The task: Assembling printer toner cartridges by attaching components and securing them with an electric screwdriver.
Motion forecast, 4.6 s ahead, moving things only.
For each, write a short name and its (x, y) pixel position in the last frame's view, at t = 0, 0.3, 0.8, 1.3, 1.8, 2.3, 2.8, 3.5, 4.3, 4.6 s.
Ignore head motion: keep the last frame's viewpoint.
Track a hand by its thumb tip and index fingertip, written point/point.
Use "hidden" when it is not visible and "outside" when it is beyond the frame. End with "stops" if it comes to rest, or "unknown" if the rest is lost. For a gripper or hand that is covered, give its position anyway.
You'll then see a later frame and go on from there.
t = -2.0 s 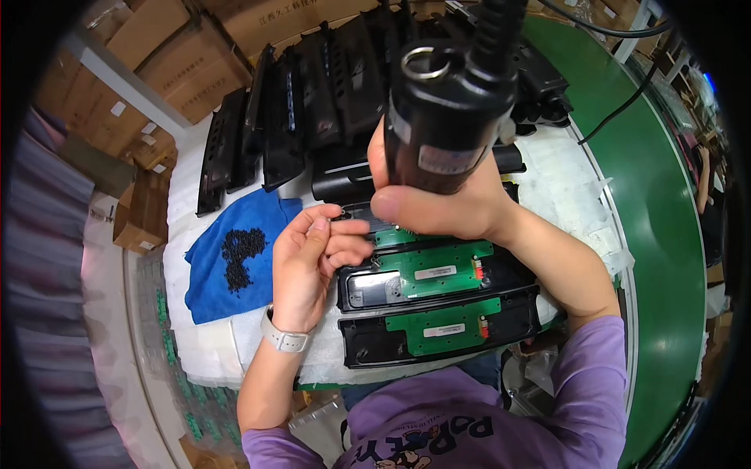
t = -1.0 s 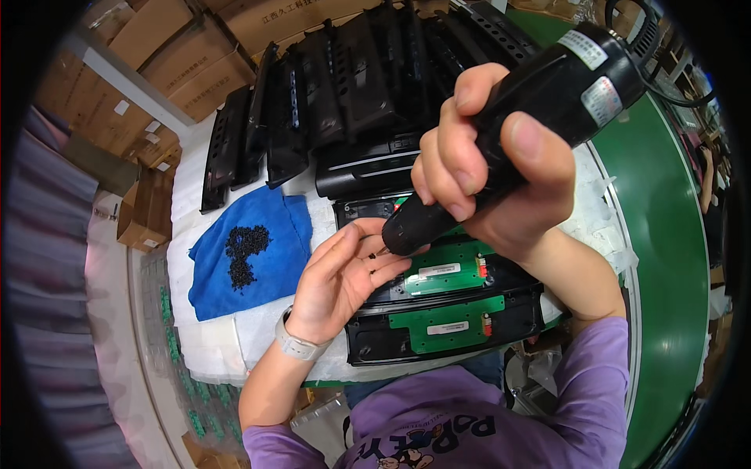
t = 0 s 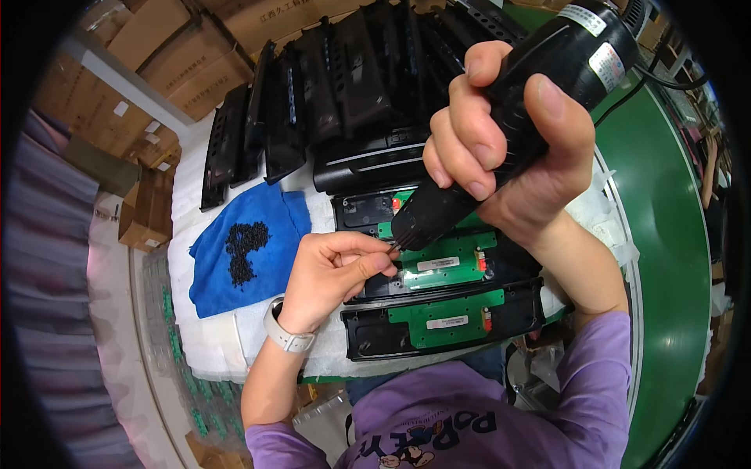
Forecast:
black electric screwdriver: (519, 120) (518, 124) (517, 124) (462, 123) (444, 163) (522, 117) (529, 121) (538, 100) (520, 117) (556, 122)
left hand: (384, 253)/(391, 253) (384, 256)/(391, 253) (388, 257)/(391, 250) (369, 230)/(375, 238) (376, 235)/(381, 249) (371, 231)/(379, 232) (390, 253)/(394, 246) (342, 238)/(324, 226) (335, 213)/(352, 209) (357, 227)/(363, 224)
right hand: (548, 68)/(460, 56) (545, 86)/(457, 72) (516, 74)/(448, 72) (406, 192)/(398, 183) (386, 265)/(383, 221) (527, 112)/(450, 98) (563, 74)/(477, 68) (488, 126)/(471, 109) (444, 168)/(461, 145) (537, 152)/(487, 122)

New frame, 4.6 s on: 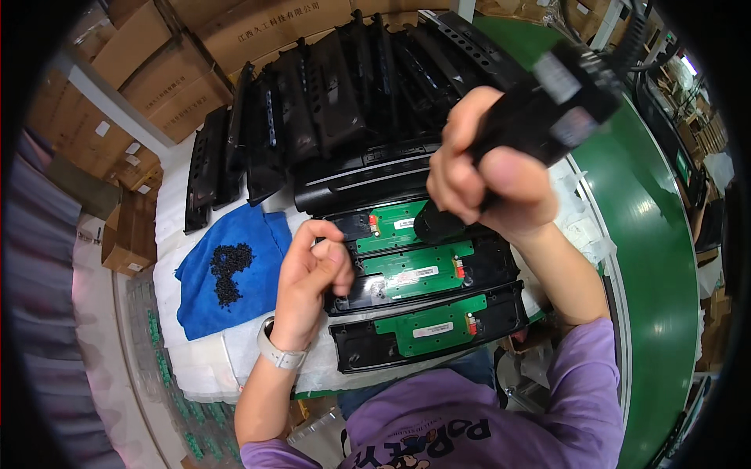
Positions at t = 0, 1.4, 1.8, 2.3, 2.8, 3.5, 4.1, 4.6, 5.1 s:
black electric screwdriver: (519, 131) (528, 102) (487, 106) (472, 114) (545, 127) (553, 138) (573, 167) (556, 156) (550, 158)
handful of small black screws: hidden hidden hidden hidden hidden (224, 256) (369, 246) (378, 255) (372, 261)
left hand: (338, 242)/(343, 239) (379, 265)/(368, 228) (374, 260)/(370, 242) (370, 258)/(374, 244) (345, 247)/(348, 232) (223, 252)/(223, 252) (399, 230)/(410, 240) (416, 257)/(410, 249) (408, 267)/(406, 257)
right hand: (502, 161)/(455, 137) (494, 100)/(469, 94) (441, 119)/(442, 119) (421, 130)/(429, 132) (519, 146)/(488, 117) (532, 162)/(492, 125) (642, 154)/(578, 100) (616, 130)/(541, 100) (597, 104)/(540, 90)

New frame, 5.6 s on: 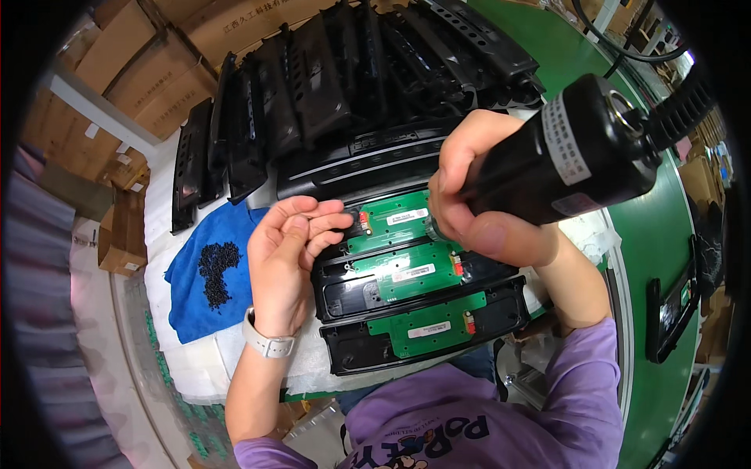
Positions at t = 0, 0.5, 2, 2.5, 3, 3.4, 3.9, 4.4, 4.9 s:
black electric screwdriver: (540, 166) (526, 177) (562, 180) (524, 130) (482, 134) (542, 149) (565, 167) (566, 130) (554, 124)
left hand: (300, 208)/(316, 200) (317, 202)/(333, 215) (381, 247)/(390, 261) (354, 228)/(371, 228) (356, 228)/(369, 236) (371, 241)/(372, 236) (395, 262)/(395, 263) (354, 230)/(372, 233) (305, 212)/(317, 198)
right hand: (463, 236)/(453, 165) (422, 241)/(441, 202) (649, 164)/(567, 112) (466, 183)/(439, 149) (411, 189)/(423, 180) (488, 200)/(460, 159) (637, 148)/(559, 112) (581, 92)/(527, 95) (517, 142)/(496, 126)

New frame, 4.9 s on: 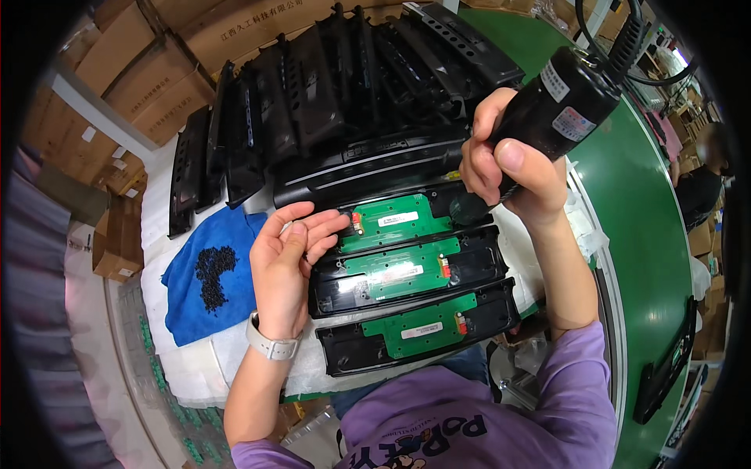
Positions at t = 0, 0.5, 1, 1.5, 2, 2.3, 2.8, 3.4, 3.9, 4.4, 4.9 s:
black electric screwdriver: (534, 129) (526, 149) (573, 171) (564, 194) (550, 160) (522, 155) (491, 167) (552, 189) (553, 198) (516, 199) (483, 192)
left hand: (301, 217)/(312, 204) (306, 220)/(322, 212) (330, 223)/(338, 231) (392, 274)/(386, 271) (371, 247)/(376, 246) (317, 228)/(332, 217) (331, 226)/(356, 243) (389, 267)/(388, 264) (382, 259)/(391, 278) (344, 253)/(340, 221) (349, 235)/(369, 231)
right hand: (499, 147)/(481, 133) (466, 190)/(475, 167) (626, 162)/(573, 128) (639, 188)/(573, 144) (563, 145)/(497, 132) (462, 195)/(449, 180) (416, 246)/(423, 211) (618, 178)/(553, 139) (630, 182)/(568, 145) (451, 260)/(442, 217) (395, 275)/(411, 242)

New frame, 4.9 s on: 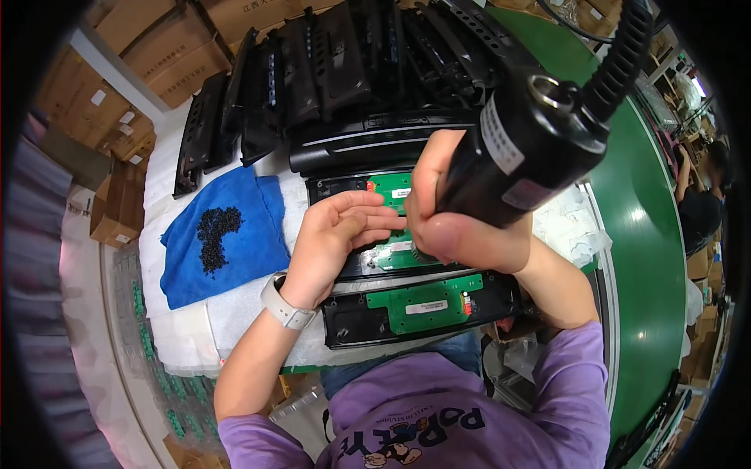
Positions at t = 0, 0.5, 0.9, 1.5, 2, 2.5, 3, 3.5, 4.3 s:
black electric screwdriver: (510, 158) (557, 153) (563, 160) (561, 167) (559, 159) (577, 129) stops
left hand: (363, 203)/(383, 201) (372, 211)/(381, 219) (392, 230)/(397, 223) (401, 249)/(399, 240) (404, 258)/(404, 245) (353, 201)/(366, 196) (365, 206)/(379, 203) (356, 200)/(368, 205) (384, 216)/(382, 217)
right hand: (420, 230)/(436, 202) (620, 125)/(569, 103) (624, 136)/(575, 107) (619, 144)/(564, 113) (603, 117)/(568, 99) (543, 142)/(517, 124) (536, 143)/(517, 127) (529, 150)/(515, 130) (520, 151)/(516, 135)

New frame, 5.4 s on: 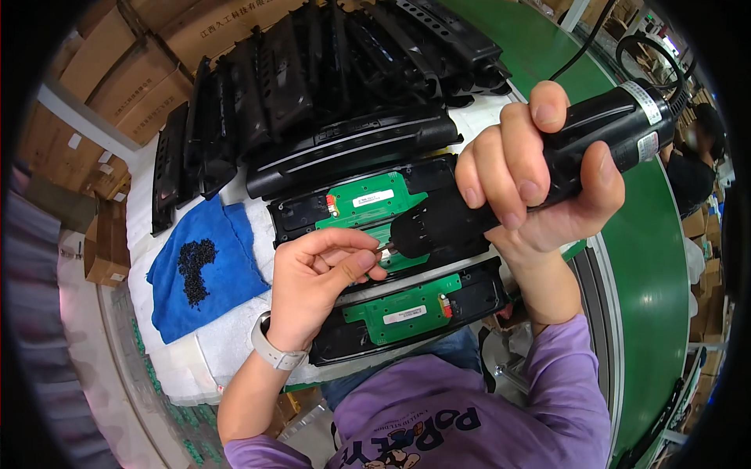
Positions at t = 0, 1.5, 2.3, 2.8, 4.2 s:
black electric screwdriver: (540, 164) (520, 173) (543, 199) (518, 180) (502, 134)
left hand: (372, 254)/(373, 243) (335, 227)/(348, 215) (331, 220)/(356, 207) (363, 254)/(382, 247) (344, 238)/(355, 253)
right hand: (618, 159)/(551, 112) (419, 245)/(428, 200) (618, 248)/(552, 178) (607, 180)/(536, 122) (576, 76)/(488, 42)

